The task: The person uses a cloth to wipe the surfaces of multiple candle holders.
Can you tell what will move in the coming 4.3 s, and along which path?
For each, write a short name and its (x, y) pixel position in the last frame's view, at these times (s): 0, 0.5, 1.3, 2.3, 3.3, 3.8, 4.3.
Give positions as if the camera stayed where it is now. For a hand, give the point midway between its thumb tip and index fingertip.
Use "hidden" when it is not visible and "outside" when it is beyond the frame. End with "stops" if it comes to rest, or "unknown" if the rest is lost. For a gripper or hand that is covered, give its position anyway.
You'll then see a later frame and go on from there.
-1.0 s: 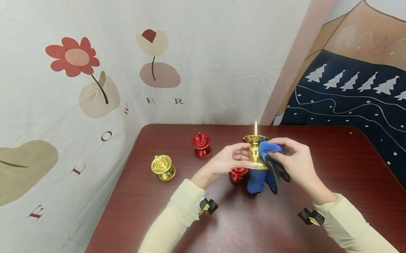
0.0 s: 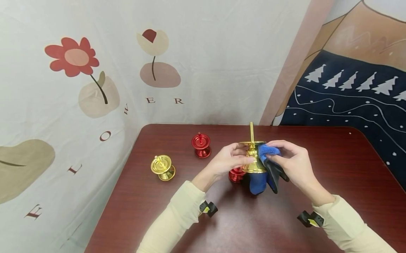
gold candle holder: (253, 154) (254, 155) (205, 144) (199, 169) (198, 166) stops
blue and gray cloth: (268, 169) (270, 169) (276, 167) (280, 172) stops
left hand: (246, 153) (243, 145) (196, 142) (189, 167) (192, 142) (194, 143) (189, 138)
right hand: (261, 149) (262, 153) (281, 149) (288, 154) (286, 158) stops

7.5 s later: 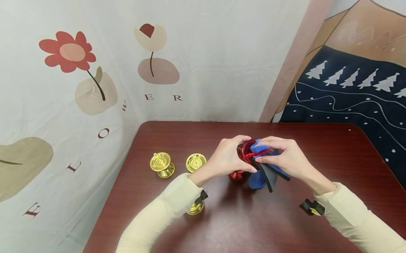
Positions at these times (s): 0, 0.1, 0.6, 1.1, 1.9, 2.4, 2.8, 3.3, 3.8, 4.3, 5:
red candle holder: (247, 154) (247, 155) (250, 158) (249, 158) (245, 165) (245, 154) (245, 147) (246, 150) (247, 155) stops
blue and gray cloth: (266, 165) (266, 165) (270, 167) (271, 167) (268, 175) (273, 162) (267, 161) (266, 167) (266, 163) stops
left hand: (249, 154) (249, 154) (249, 155) (248, 154) (246, 158) (241, 146) (244, 141) (244, 146) (246, 150) (244, 146) (244, 146)
right hand: (250, 151) (250, 153) (256, 151) (256, 151) (251, 163) (262, 143) (257, 143) (255, 148) (254, 148) (253, 144) (255, 143)

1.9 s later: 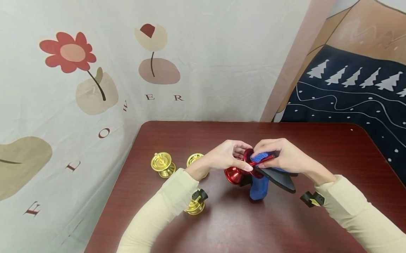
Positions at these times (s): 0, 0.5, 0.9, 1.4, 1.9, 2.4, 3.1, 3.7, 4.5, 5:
red candle holder: (246, 165) (245, 154) (245, 147) (246, 150) (247, 155) (246, 152) (248, 154) (245, 150) (246, 153) (248, 155)
blue and gray cloth: (268, 175) (274, 162) (268, 161) (267, 167) (267, 163) (268, 160) (266, 160) (267, 161) (266, 156) (267, 157)
left hand: (246, 158) (241, 146) (244, 141) (245, 146) (246, 150) (244, 146) (245, 146) (243, 142) (244, 144) (245, 148)
right hand: (251, 163) (263, 143) (257, 143) (256, 148) (255, 148) (254, 144) (255, 143) (257, 143) (256, 139) (256, 138)

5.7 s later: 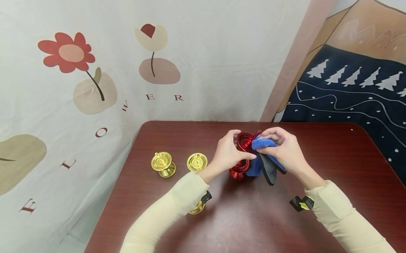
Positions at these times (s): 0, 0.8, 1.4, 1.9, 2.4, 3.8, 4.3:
red candle holder: (245, 148) (251, 151) (245, 140) (252, 143) (256, 137) stops
blue and gray cloth: (265, 158) (272, 157) (272, 153) (266, 155) (268, 154) (267, 155) (266, 157)
left hand: (243, 142) (250, 146) (239, 131) (241, 132) (248, 140) stops
right hand: (254, 141) (263, 137) (271, 132) (264, 136) stops

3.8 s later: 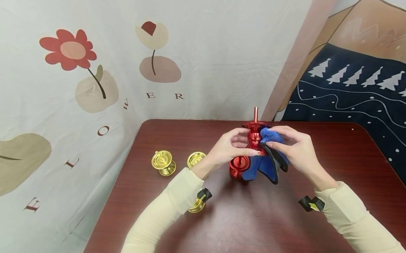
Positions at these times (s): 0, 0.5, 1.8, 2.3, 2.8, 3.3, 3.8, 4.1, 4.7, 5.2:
red candle holder: (255, 137) (257, 137) (255, 137) (253, 138) (255, 138) (253, 139) (255, 136) (257, 138) (257, 144) (242, 127)
left hand: (247, 141) (248, 141) (250, 143) (247, 142) (245, 143) (249, 143) (247, 141) (244, 141) (243, 131) (227, 118)

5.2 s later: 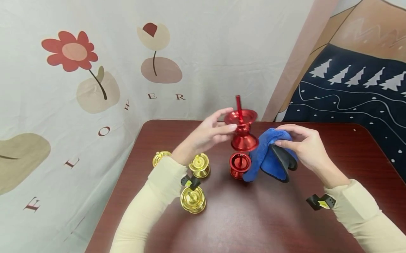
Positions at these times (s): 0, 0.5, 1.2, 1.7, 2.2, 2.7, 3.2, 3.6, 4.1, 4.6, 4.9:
red candle holder: (242, 128) (203, 122) (200, 139) stops
gold candle holder: (161, 160) (161, 160) (161, 160) (161, 160) (161, 160) (161, 160) (161, 160) (161, 160) (166, 164) (165, 158) (174, 146)
blue and gray cloth: (271, 155) (289, 155) (289, 161) (289, 163) (288, 163) (288, 163) (289, 164) (288, 164) (288, 164) (288, 162) (288, 159)
left hand: (228, 119) (193, 118) (191, 138) (193, 139) (192, 137) (181, 130) (157, 136) (154, 156) (158, 163) (156, 154) (165, 141)
right hand: (271, 134) (292, 134) (291, 143) (290, 145) (289, 145) (289, 146) (289, 147) (288, 147) (289, 147) (289, 144) (287, 140)

